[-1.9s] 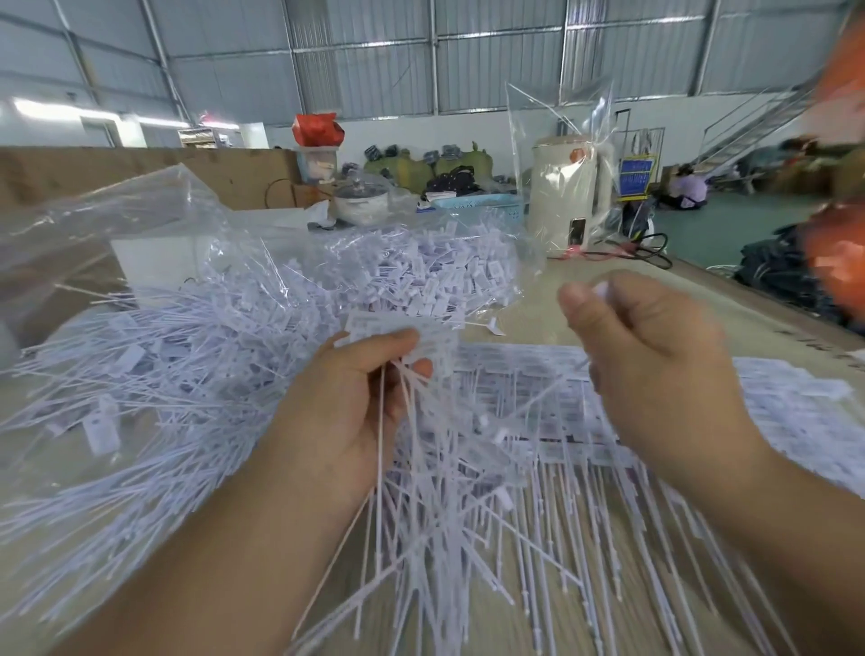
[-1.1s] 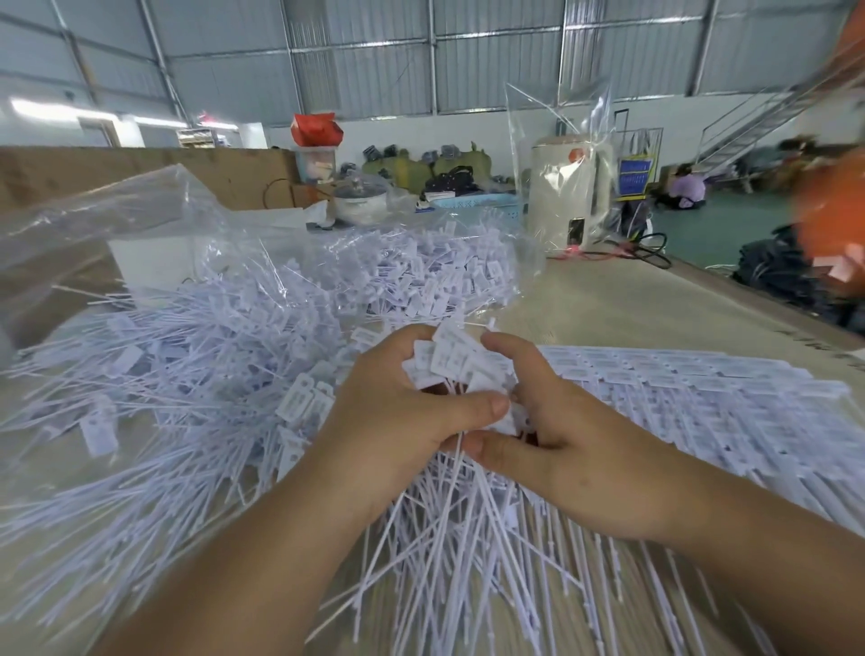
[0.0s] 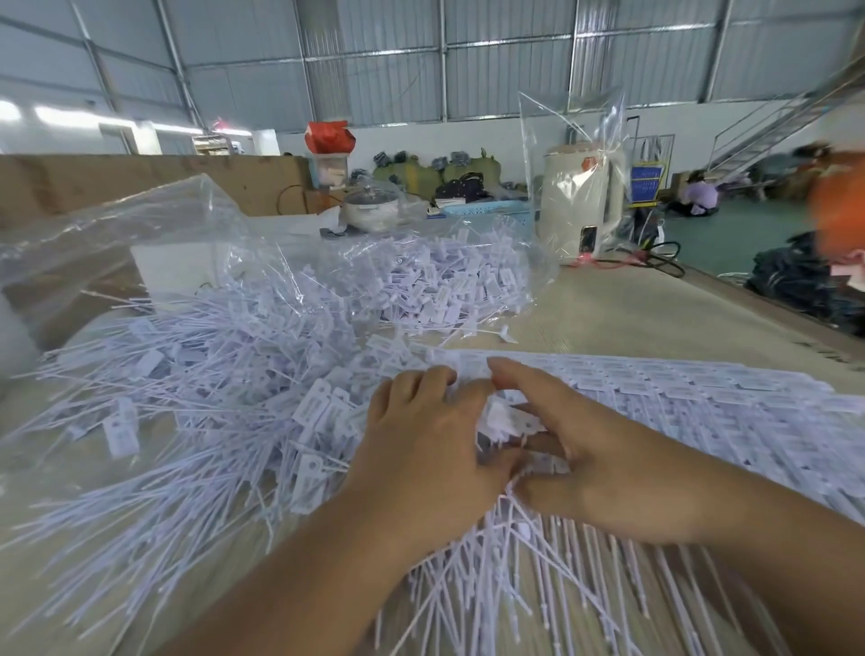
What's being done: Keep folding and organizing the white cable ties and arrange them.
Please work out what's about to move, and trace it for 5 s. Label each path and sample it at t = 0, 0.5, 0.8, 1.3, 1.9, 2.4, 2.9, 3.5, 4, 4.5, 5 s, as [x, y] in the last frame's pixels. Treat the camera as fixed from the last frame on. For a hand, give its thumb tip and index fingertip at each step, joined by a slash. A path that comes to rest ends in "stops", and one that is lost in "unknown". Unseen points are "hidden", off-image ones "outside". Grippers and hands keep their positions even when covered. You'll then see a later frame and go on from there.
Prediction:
bunch of white cable ties: [497, 430] [440, 520] [440, 516] [458, 510] hidden hidden hidden hidden hidden hidden hidden
left hand: [519, 436]/[496, 365] [461, 422]/[463, 351] [455, 421]/[480, 362] [486, 417]/[490, 388] [556, 492]/[546, 437] [469, 432]/[501, 401] [514, 426]/[493, 399] [581, 515]/[543, 428] [473, 438]/[508, 406] [506, 434]/[518, 416] [505, 438]/[519, 403]
right hand: [507, 484]/[473, 353] [510, 497]/[498, 401] [554, 497]/[523, 415] [577, 467]/[527, 383] [502, 462]/[527, 453] [549, 469]/[517, 406] [530, 430]/[549, 430] [535, 423]/[539, 425] [567, 445]/[528, 427] [514, 402]/[524, 355] [511, 408]/[520, 377]

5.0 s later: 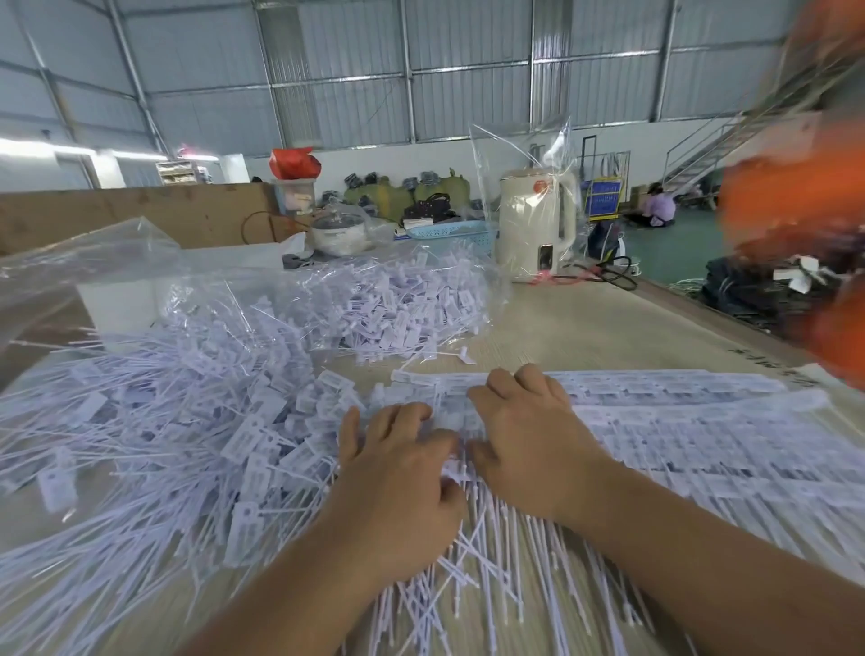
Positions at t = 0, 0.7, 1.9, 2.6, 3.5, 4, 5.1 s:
strip of white cable ties: [622, 403] [503, 334] [428, 398] [433, 421] [452, 367] [437, 430] [445, 405]
left hand: [454, 465]/[468, 428] [450, 461]/[453, 403] [374, 351]/[360, 429] [411, 380]/[416, 424] [351, 353]/[364, 364] [443, 393]/[436, 441] [411, 375]/[425, 402]
right hand: [461, 433]/[469, 401] [507, 339]/[523, 341] [451, 412]/[475, 437] [432, 425]/[439, 449] [442, 373]/[450, 411] [411, 446]/[414, 406] [442, 403]/[471, 428]

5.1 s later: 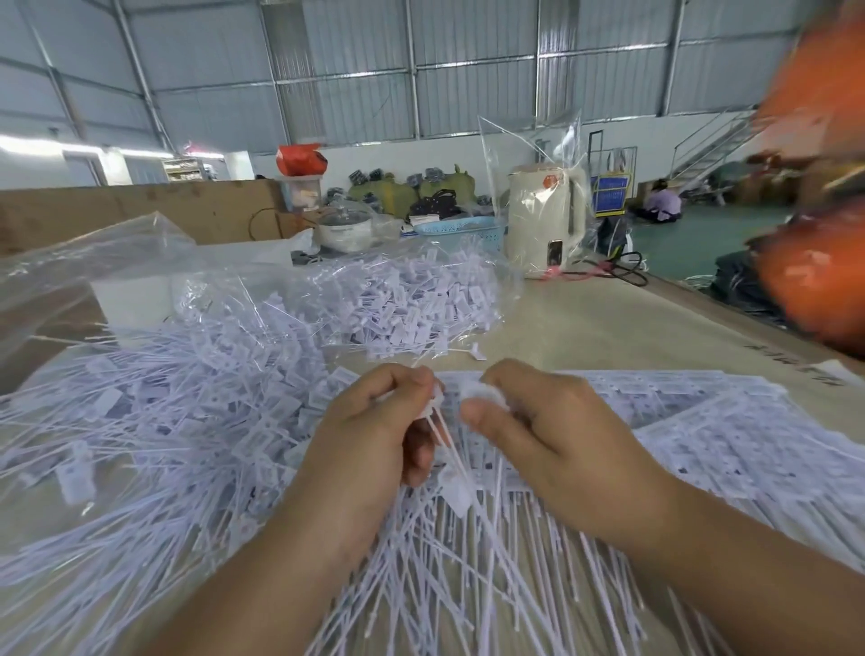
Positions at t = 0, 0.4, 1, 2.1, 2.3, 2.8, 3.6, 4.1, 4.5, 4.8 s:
strip of white cable ties: [466, 400] [476, 431] [464, 414] [452, 416] [446, 412] [445, 399] [454, 408] [450, 403] [442, 407] [437, 390]
left hand: [430, 370]/[445, 398] [491, 402]/[475, 442] [466, 397]/[459, 421] [460, 400]/[456, 413] [439, 379]/[437, 396] [440, 374]/[429, 386] [465, 385]/[459, 389] [457, 377]/[444, 394] [435, 378]/[430, 395] [426, 359]/[429, 372]
right hand: [463, 398]/[492, 424] [432, 446]/[429, 412] [455, 429]/[486, 446] [445, 443]/[437, 402] [457, 427]/[503, 452] [447, 412]/[502, 433] [443, 426]/[443, 337] [446, 425]/[435, 341] [454, 421]/[486, 441] [448, 395]/[496, 426]

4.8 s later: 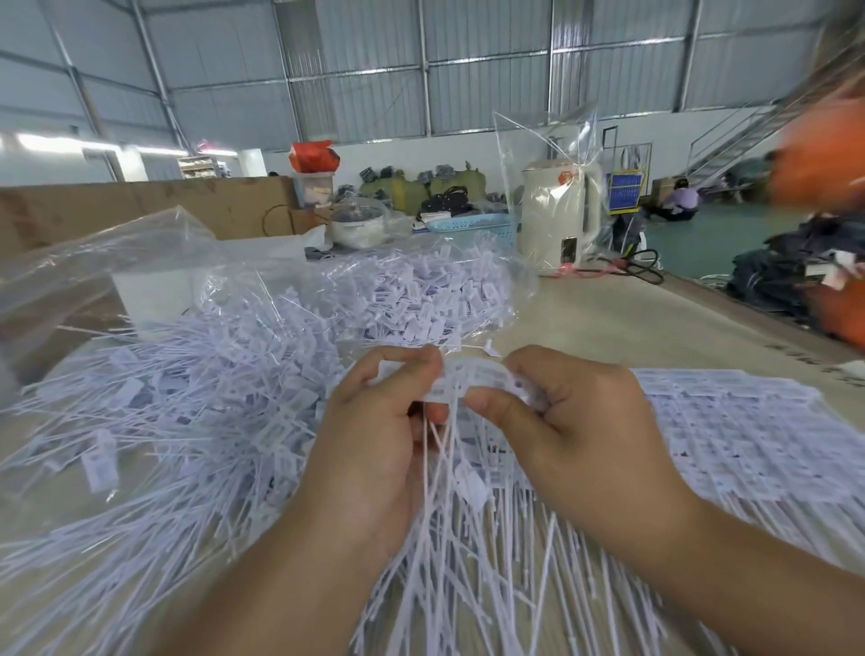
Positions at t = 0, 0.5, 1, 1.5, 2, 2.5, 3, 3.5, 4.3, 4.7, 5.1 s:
strip of white cable ties: [457, 383] [456, 390] [458, 393] [454, 389] [469, 401] [459, 405] [461, 403] [458, 391] [451, 404] [422, 408] [457, 402]
left hand: [445, 352]/[448, 365] [445, 354]/[446, 370] [474, 363]/[448, 377] [451, 366]/[450, 378] [489, 370]/[476, 380] [477, 393]/[463, 376] [469, 383]/[461, 372] [450, 364]/[442, 360] [463, 396]/[447, 370] [423, 381]/[423, 382] [480, 384]/[477, 360]
right hand: [468, 388]/[517, 419] [451, 412]/[456, 344] [463, 408]/[458, 398] [460, 386]/[506, 442] [457, 439]/[455, 343] [464, 429]/[494, 449] [477, 417]/[522, 451] [491, 387]/[481, 331] [467, 423]/[501, 459] [499, 357]/[548, 400] [460, 440]/[459, 325]

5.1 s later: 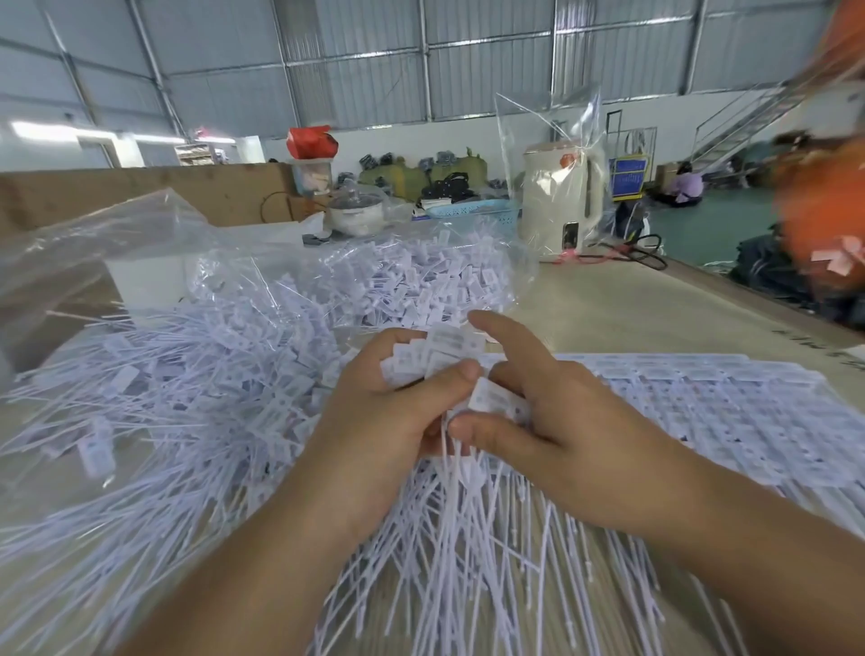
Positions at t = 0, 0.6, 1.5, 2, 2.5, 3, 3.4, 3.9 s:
strip of white cable ties: [453, 385] [433, 384] [452, 383] [465, 434] [450, 439] [463, 446] [487, 523] [480, 535]
left hand: [476, 367]/[473, 343] [451, 363]/[428, 336] [493, 369]/[466, 338] [466, 404]/[455, 379] [461, 393]/[421, 355] [482, 401]/[451, 364] [528, 450]/[488, 381] [521, 448]/[483, 366]
right hand: [455, 424]/[455, 307] [472, 400]/[517, 436] [489, 367]/[484, 342] [459, 396]/[467, 382] [446, 436]/[445, 365] [516, 395]/[514, 377] [530, 404]/[531, 412] [538, 384]/[525, 370]

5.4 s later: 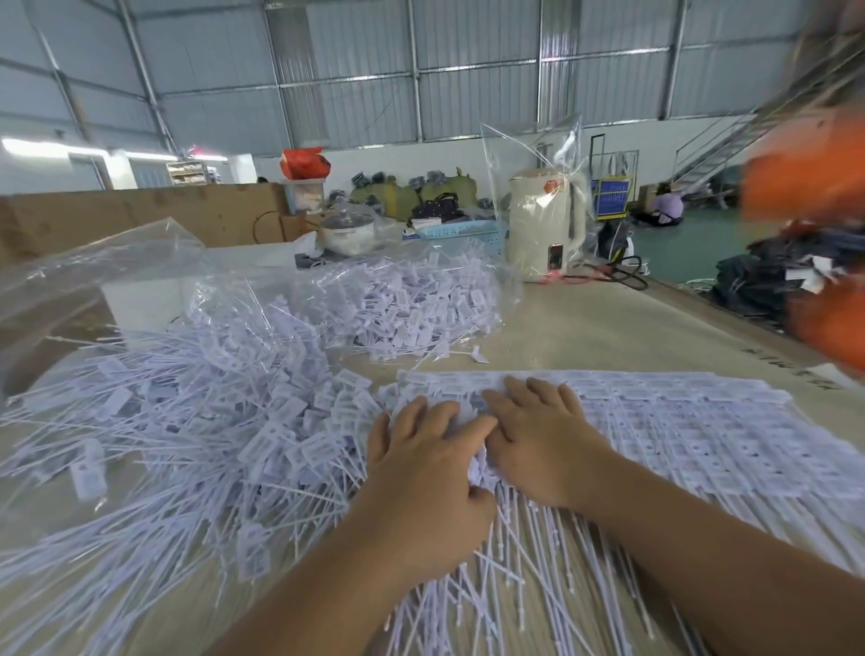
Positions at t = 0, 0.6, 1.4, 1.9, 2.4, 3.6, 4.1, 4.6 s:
strip of white cable ties: [635, 395] [500, 362] [547, 309] [576, 263] [455, 370] [456, 415] [461, 383] [449, 414]
left hand: [477, 472]/[497, 399] [473, 462]/[486, 384] [441, 423]/[448, 376] [455, 426]/[420, 362] [378, 364]/[409, 359] [439, 386]/[465, 400] [386, 351]/[381, 371] [431, 378]/[441, 393]
right hand: [485, 424]/[482, 382] [509, 368]/[508, 356] [548, 311]/[553, 318] [590, 281]/[596, 302] [485, 384]/[514, 398] [444, 425]/[455, 438] [455, 393]/[481, 418] [436, 437]/[432, 380]

